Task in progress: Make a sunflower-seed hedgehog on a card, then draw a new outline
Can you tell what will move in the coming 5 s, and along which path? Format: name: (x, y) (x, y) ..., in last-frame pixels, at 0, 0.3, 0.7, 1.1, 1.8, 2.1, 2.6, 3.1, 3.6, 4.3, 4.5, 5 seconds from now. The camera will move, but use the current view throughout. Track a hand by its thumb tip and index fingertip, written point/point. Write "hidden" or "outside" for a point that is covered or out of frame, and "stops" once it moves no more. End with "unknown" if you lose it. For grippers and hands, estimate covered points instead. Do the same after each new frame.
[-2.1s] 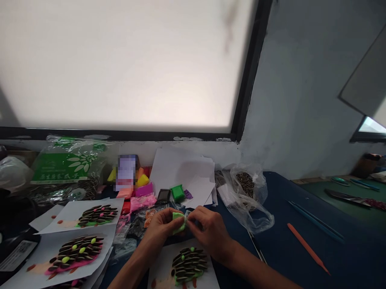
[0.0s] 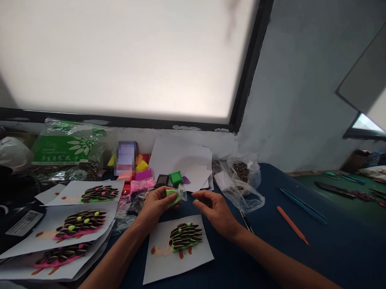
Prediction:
right hand: (193, 200)/(190, 199) (191, 205)/(194, 212) (189, 223)/(186, 224) (189, 225)/(180, 228) (186, 238)/(183, 239) (188, 236)/(185, 238) (186, 234)/(186, 238) (187, 235)/(186, 238) (187, 234)/(181, 232) (186, 230)/(179, 229) (184, 230)/(178, 230) (188, 228)/(180, 232)

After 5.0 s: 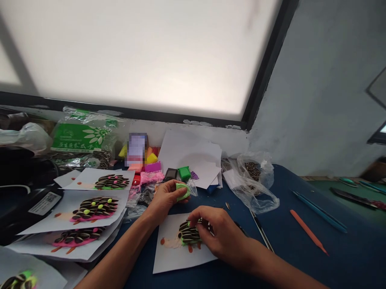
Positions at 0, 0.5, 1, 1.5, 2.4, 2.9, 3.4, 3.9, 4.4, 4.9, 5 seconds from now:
light green clay in clear wrapper: (184, 190) (184, 191) (185, 191) (187, 189) (184, 190) (185, 188) hidden hidden hidden (176, 187) (176, 187)
left hand: (191, 187)/(186, 188) (191, 188)/(186, 188) (192, 188)/(186, 187) (192, 186)/(186, 187) (184, 190)/(187, 186) (190, 186)/(192, 177) (212, 186)/(215, 198) (207, 181)/(203, 194) (202, 177)/(191, 196) (213, 188)/(211, 202) (211, 188)/(208, 199)
right hand: (199, 224)/(190, 227) (195, 229)/(190, 224) (211, 198)/(205, 197) (208, 199)/(205, 199) (200, 185)/(202, 193) (201, 184)/(204, 193) (203, 185)/(208, 193) (204, 181)/(204, 191) (200, 186)/(204, 187) (200, 194)/(200, 190) (199, 194)/(199, 190)

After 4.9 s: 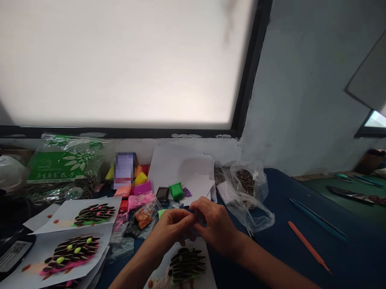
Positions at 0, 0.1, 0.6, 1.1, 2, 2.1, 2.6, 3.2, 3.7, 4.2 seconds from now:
small green clay ball: hidden hidden hidden hidden (181, 207) (178, 206) (183, 212) (185, 213) (188, 225) hidden
left hand: (201, 214)/(200, 228) (198, 213)/(197, 224) (186, 202)/(189, 201) (173, 194)/(184, 193) (182, 202)/(176, 203) (181, 201)/(175, 208) (187, 212)/(184, 212) (188, 204)/(188, 221) (180, 202)/(178, 211) (166, 208)/(169, 200)
right hand: (189, 218)/(190, 214) (188, 219)/(188, 214) (196, 216)/(181, 200) (181, 230)/(178, 205) (189, 221)/(181, 213) (191, 216)/(188, 215) (194, 212)/(192, 215) (190, 218)/(186, 213) (188, 229)/(188, 228) (193, 260)/(193, 269)

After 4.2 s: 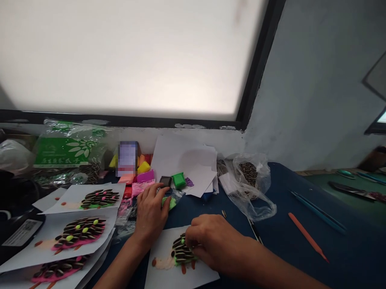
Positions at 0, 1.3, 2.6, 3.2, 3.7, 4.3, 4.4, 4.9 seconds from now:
light green clay in clear wrapper: (173, 201) (173, 201) (185, 204) (182, 201) (183, 204) (182, 207) (182, 207) (181, 202)
left hand: (169, 196)/(172, 189) (165, 197)/(168, 188) (187, 198)/(185, 197) (183, 197)/(182, 195) (185, 201)/(184, 198) (187, 201)/(182, 203) (188, 203)/(184, 203) (186, 204)/(182, 195)
right hand: (195, 244)/(195, 252) (200, 216)/(201, 222) (195, 203)/(192, 205) (195, 202)/(192, 203) (190, 203)/(185, 203) (190, 208)/(186, 207) (189, 207)/(186, 210) (194, 206)/(189, 209)

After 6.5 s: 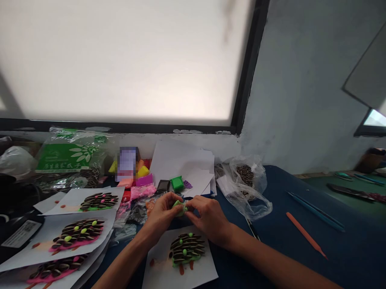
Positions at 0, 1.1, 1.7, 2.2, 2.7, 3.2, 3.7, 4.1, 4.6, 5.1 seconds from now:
light green clay in clear wrapper: (179, 208) (173, 204) (174, 203) (173, 205) (171, 208) (172, 209) (176, 204) (180, 209) stops
left hand: (189, 204)/(183, 202) (185, 202)/(177, 199) (182, 201)/(179, 197) (185, 205)/(180, 197) (184, 202)/(177, 204) (184, 200)/(179, 203) (187, 202)/(185, 195) (185, 207)/(185, 202) (182, 196)/(182, 197) (180, 193)/(181, 191)
right hand: (186, 212)/(183, 210) (191, 197)/(191, 200) (192, 197)/(195, 203) (197, 207)/(201, 213) (199, 205)/(195, 205) (199, 203)/(193, 203) (192, 210)/(190, 216) (195, 207)/(197, 216) (194, 208)/(196, 217) (194, 203)/(197, 210)

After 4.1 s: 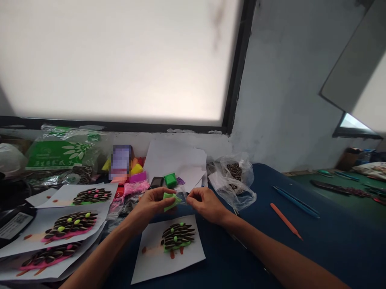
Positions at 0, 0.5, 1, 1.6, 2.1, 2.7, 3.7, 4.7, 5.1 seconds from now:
small green clay ball: hidden hidden hidden hidden hidden hidden (185, 193) (182, 233) (185, 236)
left hand: (177, 197)/(177, 195) (174, 187)/(174, 190) (172, 186)/(174, 185) (187, 193)/(186, 193) (183, 181)/(198, 196) (182, 183)/(192, 188) (188, 190)/(188, 203) (165, 196)/(167, 200) (165, 196)/(167, 201)
right hand: (187, 199)/(188, 206) (186, 199)/(187, 207) (186, 194)/(188, 201) (180, 201)/(181, 193) (180, 198)/(184, 177) (186, 190)/(192, 170) (184, 197)/(183, 193) (189, 232)/(183, 233) (191, 223)/(186, 230)

